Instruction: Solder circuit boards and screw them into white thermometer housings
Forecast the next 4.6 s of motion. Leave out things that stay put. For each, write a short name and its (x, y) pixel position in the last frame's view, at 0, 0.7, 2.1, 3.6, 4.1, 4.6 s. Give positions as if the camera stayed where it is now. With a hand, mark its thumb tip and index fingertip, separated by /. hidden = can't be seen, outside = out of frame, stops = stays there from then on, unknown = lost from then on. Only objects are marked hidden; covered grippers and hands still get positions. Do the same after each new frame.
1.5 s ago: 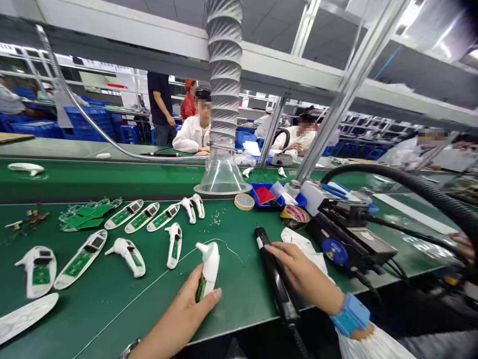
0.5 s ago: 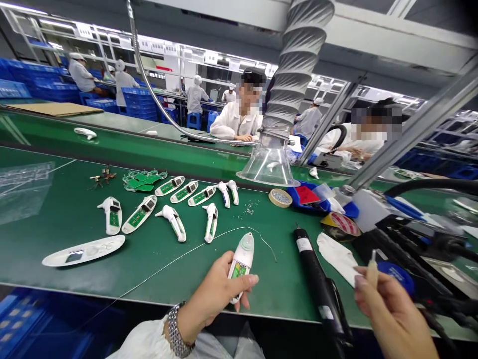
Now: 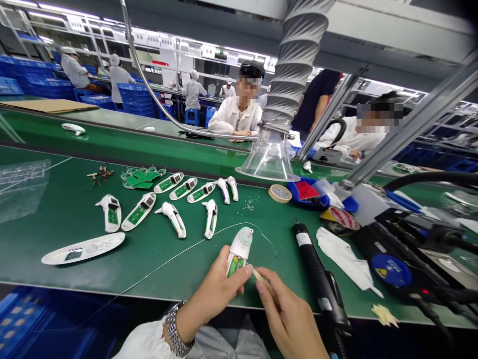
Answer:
white thermometer housing with circuit board: (239, 255) (240, 256) (242, 257) hidden hidden (371, 262)
bamboo tweezers: (261, 279) (258, 280) (255, 279) (334, 256) (357, 271) (357, 271)
right hand: (261, 285)/(252, 272) (258, 287)/(248, 269) (256, 282)/(243, 270) (345, 271)/(332, 249) unknown

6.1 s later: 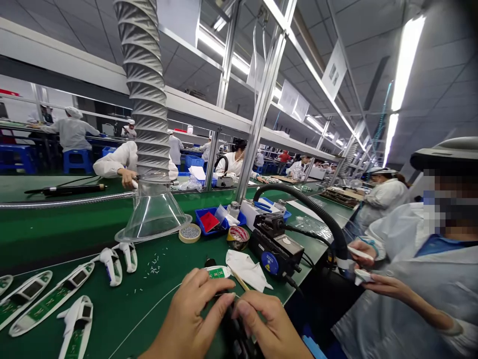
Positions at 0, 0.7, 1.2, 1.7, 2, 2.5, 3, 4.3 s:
black soldering iron: (279, 225) (279, 225) (286, 228) (286, 250) (248, 258) (247, 280) (241, 280) (242, 279)
thin solder wire: (164, 297) (157, 301) (151, 296) (134, 292) (133, 295) (133, 303) stops
left hand: (227, 296)/(233, 294) (214, 293)/(217, 300) (207, 285)/(210, 289) (194, 267)/(195, 273) (192, 268)/(194, 273) (193, 273)/(193, 280) stops
right hand: (237, 301)/(234, 327) (282, 270)/(275, 275) (292, 223)/(286, 223) (290, 247)/(292, 246) (240, 253)/(240, 247) (249, 270)/(249, 281) (239, 270)/(241, 278) (239, 271)/(240, 278)

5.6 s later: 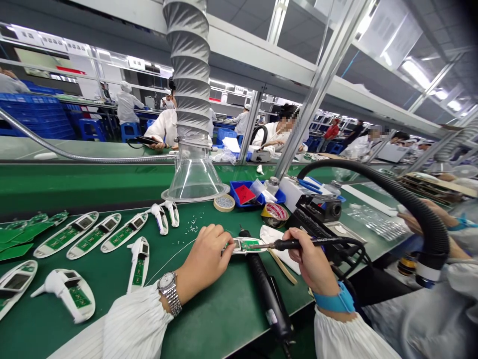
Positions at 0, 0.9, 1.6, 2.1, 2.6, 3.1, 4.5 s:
white thermometer housing with circuit board: (246, 245) (246, 245) (246, 245) (246, 245) (246, 245) (246, 245) outside
black soldering iron: (293, 243) (292, 244) (291, 244) (291, 243) (350, 242) (341, 212) hidden
thin solder wire: (178, 252) (179, 253) (179, 253) (177, 254) (173, 266) (151, 271) (151, 271)
left hand: (232, 243)/(231, 248) (232, 244)/(231, 249) (234, 245)/(232, 251) (234, 244)/(233, 249) (231, 271)/(231, 278) (209, 306)/(212, 302) outside/(124, 336)
right hand: (290, 227)/(286, 242) (287, 228)/(284, 244) (287, 228)/(284, 243) (288, 228)/(284, 242) (362, 231)/(350, 237) (360, 208)/(355, 214) unknown

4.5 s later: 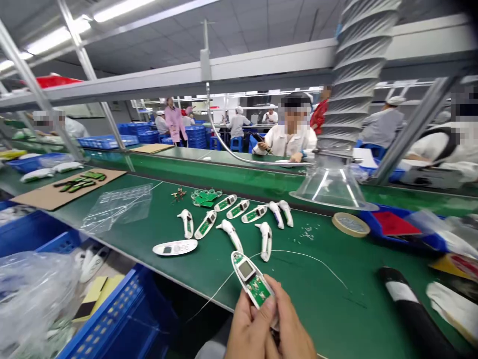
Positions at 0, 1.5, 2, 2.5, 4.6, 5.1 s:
white oval thermometer cover: (176, 247) (223, 241) outside hidden hidden hidden

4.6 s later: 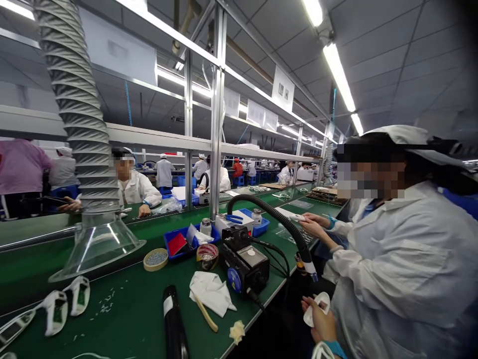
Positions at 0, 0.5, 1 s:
white oval thermometer cover: (317, 309) (327, 334) outside
right hand: (312, 288)/(308, 290) (313, 308)/(316, 313) outside

